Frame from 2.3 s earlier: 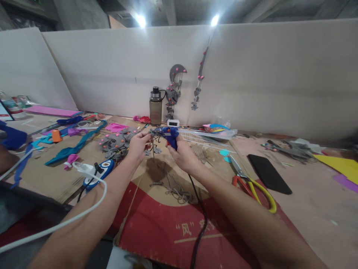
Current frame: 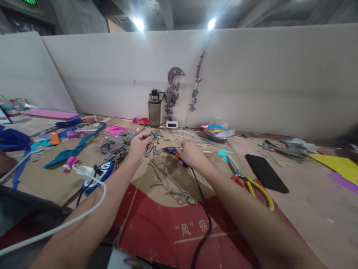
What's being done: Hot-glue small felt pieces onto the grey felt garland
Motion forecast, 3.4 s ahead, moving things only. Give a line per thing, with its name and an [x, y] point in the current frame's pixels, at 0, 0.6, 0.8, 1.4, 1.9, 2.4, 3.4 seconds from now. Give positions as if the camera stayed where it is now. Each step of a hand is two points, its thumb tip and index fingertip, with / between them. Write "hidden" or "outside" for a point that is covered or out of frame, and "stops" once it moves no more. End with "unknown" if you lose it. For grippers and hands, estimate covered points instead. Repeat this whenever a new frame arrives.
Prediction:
grey felt and yarn garland: [153, 137] [163, 140] [165, 141] [165, 142] stops
left hand: [155, 136]/[151, 138] [165, 142]/[162, 142] [167, 142]/[164, 141] [167, 142]/[164, 143] [167, 143]/[165, 144] stops
right hand: [177, 148]/[180, 149] [165, 144]/[167, 144] [168, 142]/[169, 145] [167, 143]/[168, 148] [168, 143]/[169, 149] [169, 144]/[171, 149] [169, 143]/[169, 145]

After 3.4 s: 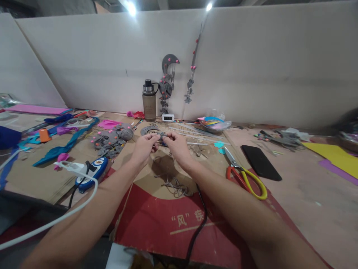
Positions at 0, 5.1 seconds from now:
grey felt and yarn garland: [162, 137] [153, 138]
right hand: [164, 137]/[164, 139] [179, 149]/[176, 145]

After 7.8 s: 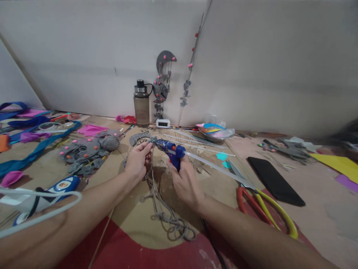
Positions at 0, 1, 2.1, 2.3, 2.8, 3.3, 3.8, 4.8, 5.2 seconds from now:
blue hot glue gun: [173, 151] hidden hidden hidden [178, 159] stops
grey felt and yarn garland: [153, 143] [151, 143] [163, 151] [165, 152] [167, 152] stops
left hand: [156, 143]/[152, 146] [152, 142]/[150, 145] [162, 151]/[158, 149] [164, 152]/[162, 148] [167, 155]/[163, 153] [168, 156]/[165, 153] [167, 159]/[166, 158] [169, 156]/[167, 159] [166, 153]/[166, 157]

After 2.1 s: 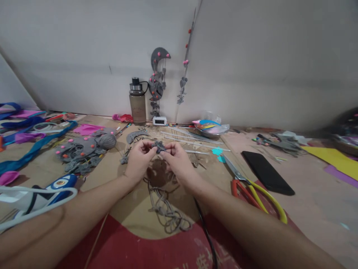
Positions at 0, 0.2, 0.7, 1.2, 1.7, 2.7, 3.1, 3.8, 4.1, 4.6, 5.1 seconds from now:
grey felt and yarn garland: [159, 147] [161, 148] [163, 148] [164, 149] [164, 150] [165, 150] [165, 150] [165, 154] [163, 151] [159, 149] [158, 148]
left hand: [158, 147]/[155, 145] [160, 148]/[158, 145] [163, 151]/[159, 150] [164, 151]/[162, 149] [163, 155]/[162, 154] [165, 152]/[163, 155] [162, 149]/[162, 153] [164, 157]/[166, 156] [163, 151]/[159, 151] [160, 148]/[156, 148] [159, 146]/[157, 148]

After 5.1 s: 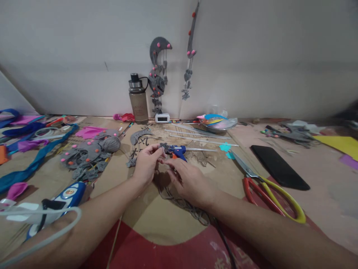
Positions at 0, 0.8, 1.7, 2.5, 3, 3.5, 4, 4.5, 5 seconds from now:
blue hot glue gun: [177, 152] [177, 152] [184, 141] [178, 146] [177, 147] [176, 148] [177, 147] [182, 143] [167, 150]
grey felt and yarn garland: [164, 150] [159, 146] [153, 140] [154, 142] [154, 143] [153, 142] [152, 142] [152, 142] [161, 146]
left hand: [165, 148]/[163, 149] [162, 144]/[157, 145] [157, 141]/[154, 144] stops
right hand: [170, 172]/[163, 164] [160, 191]/[157, 185] [185, 153]/[185, 149] [179, 158]/[176, 152] [178, 159]/[176, 152] [178, 160]/[175, 151] [178, 160]/[176, 151] [182, 154]/[181, 152] [169, 153]/[173, 148]

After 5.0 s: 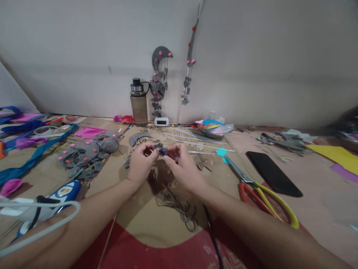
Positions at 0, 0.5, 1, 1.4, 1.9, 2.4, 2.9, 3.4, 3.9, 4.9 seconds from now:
grey felt and yarn garland: [159, 148] [158, 147] [160, 148] [161, 148] [161, 149] [159, 150] [162, 151] [161, 151] [160, 150] [145, 139]
left hand: [158, 148]/[157, 149] [158, 149]/[157, 148] [159, 150]/[158, 151] [161, 150]/[159, 153] [161, 150]/[160, 152] [159, 151]/[159, 153] [162, 151]/[160, 156] [158, 149]/[159, 155] [159, 148]/[157, 151] [147, 141]/[145, 140]
right hand: [166, 155]/[170, 150] [162, 150]/[163, 153] [164, 149]/[163, 154] [166, 149]/[165, 154] [165, 149]/[166, 155] [163, 151]/[166, 151] [165, 151]/[166, 154] [166, 151]/[165, 154] [165, 151]/[164, 150] [186, 141]/[184, 145]

